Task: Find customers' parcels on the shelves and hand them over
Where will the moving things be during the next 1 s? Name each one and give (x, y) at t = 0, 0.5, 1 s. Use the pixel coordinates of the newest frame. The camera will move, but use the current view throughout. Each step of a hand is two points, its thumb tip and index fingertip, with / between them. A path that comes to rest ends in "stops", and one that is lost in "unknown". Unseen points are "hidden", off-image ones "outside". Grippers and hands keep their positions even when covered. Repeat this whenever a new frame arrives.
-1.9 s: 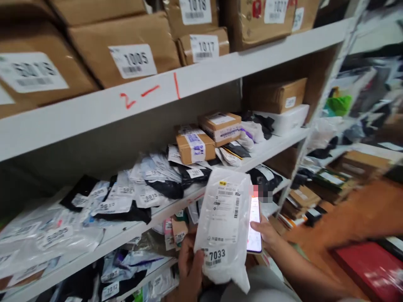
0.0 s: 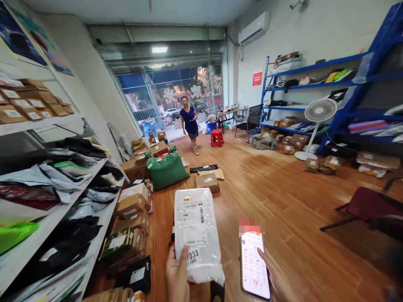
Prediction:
white plastic parcel labelled 7033: (196, 235) (201, 171) (205, 155)
smartphone: (254, 262) (230, 189) (232, 176)
left hand: (187, 246)/(182, 240) (195, 173)/(193, 174) (201, 156)/(198, 158)
right hand: (256, 249)/(252, 244) (229, 180)/(232, 185) (236, 170)/(232, 174)

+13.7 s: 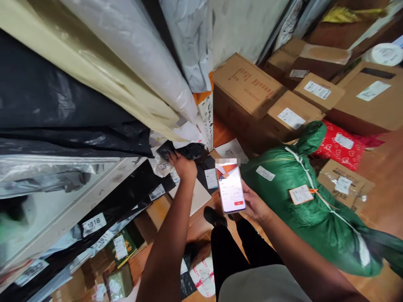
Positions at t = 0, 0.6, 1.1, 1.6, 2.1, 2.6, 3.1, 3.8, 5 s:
smartphone: (230, 186) (185, 162) (181, 158) (182, 155) (186, 153) (200, 200) (191, 203) (192, 204) (193, 198)
dark grey plastic mailer bag: (165, 161) (166, 168) (163, 167) (161, 165) (161, 173) (168, 176) (162, 181) stops
left hand: (185, 157)/(178, 149) (166, 151)/(158, 148) unknown
right hand: (239, 195)/(228, 178) (178, 170)/(182, 159) (170, 166)/(178, 156) (172, 163)/(180, 153) (177, 162)/(183, 150) (201, 203)/(203, 192) (201, 196)/(192, 191) (202, 195)/(193, 193) (203, 192)/(193, 188)

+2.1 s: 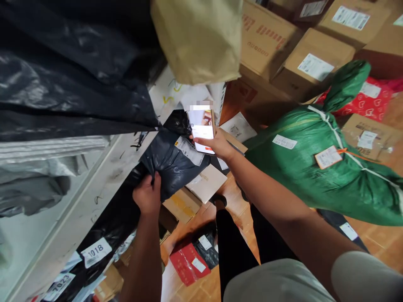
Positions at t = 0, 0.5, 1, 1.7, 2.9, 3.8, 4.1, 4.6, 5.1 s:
smartphone: (203, 128) (233, 184) (228, 190) (232, 192) (228, 183) (246, 189) (255, 193) (259, 195) (271, 193)
dark grey plastic mailer bag: (173, 161) (183, 164) (177, 170) (175, 173) (175, 170) (179, 167) (182, 162) (184, 162) (186, 162)
left hand: (158, 174)/(158, 185) (185, 153)/(185, 146) (176, 160)/(181, 141) (177, 161)/(182, 138) (181, 155)/(186, 144) (180, 155)/(185, 144) (180, 154)/(185, 144) stops
right hand: (195, 141)/(197, 126) (238, 188)/(233, 174) (242, 179)/(223, 176) (246, 178)/(227, 177) (243, 173)/(224, 171) (274, 213)/(240, 177) (273, 211)/(250, 183) (278, 213)/(254, 183) unknown

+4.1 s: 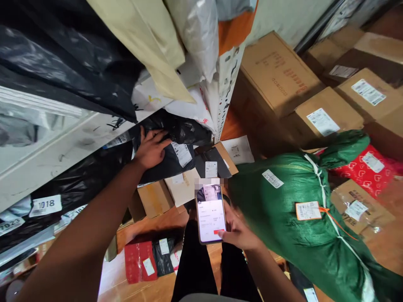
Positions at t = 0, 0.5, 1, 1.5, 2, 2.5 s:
smartphone: (210, 211) (215, 215) (222, 217) (233, 219) (238, 220) (224, 208)
dark grey plastic mailer bag: (164, 158) (168, 157) (170, 158) (171, 161) (162, 157) (160, 160)
left hand: (164, 149)/(173, 143) (165, 149)/(174, 142) (166, 148)/(172, 141) (186, 172)/(188, 158) (181, 153)/(185, 143) (175, 132)/(171, 125)

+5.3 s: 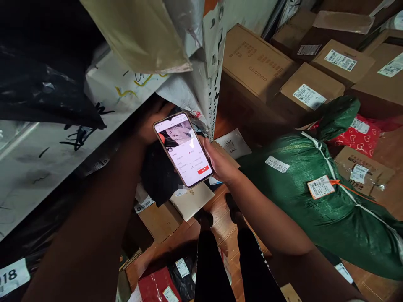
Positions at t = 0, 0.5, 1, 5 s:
smartphone: (183, 149) (182, 149) (182, 147) (164, 147)
right hand: (204, 138)/(184, 140) (203, 137)/(182, 138) (203, 137)/(182, 137) (176, 144)/(168, 133)

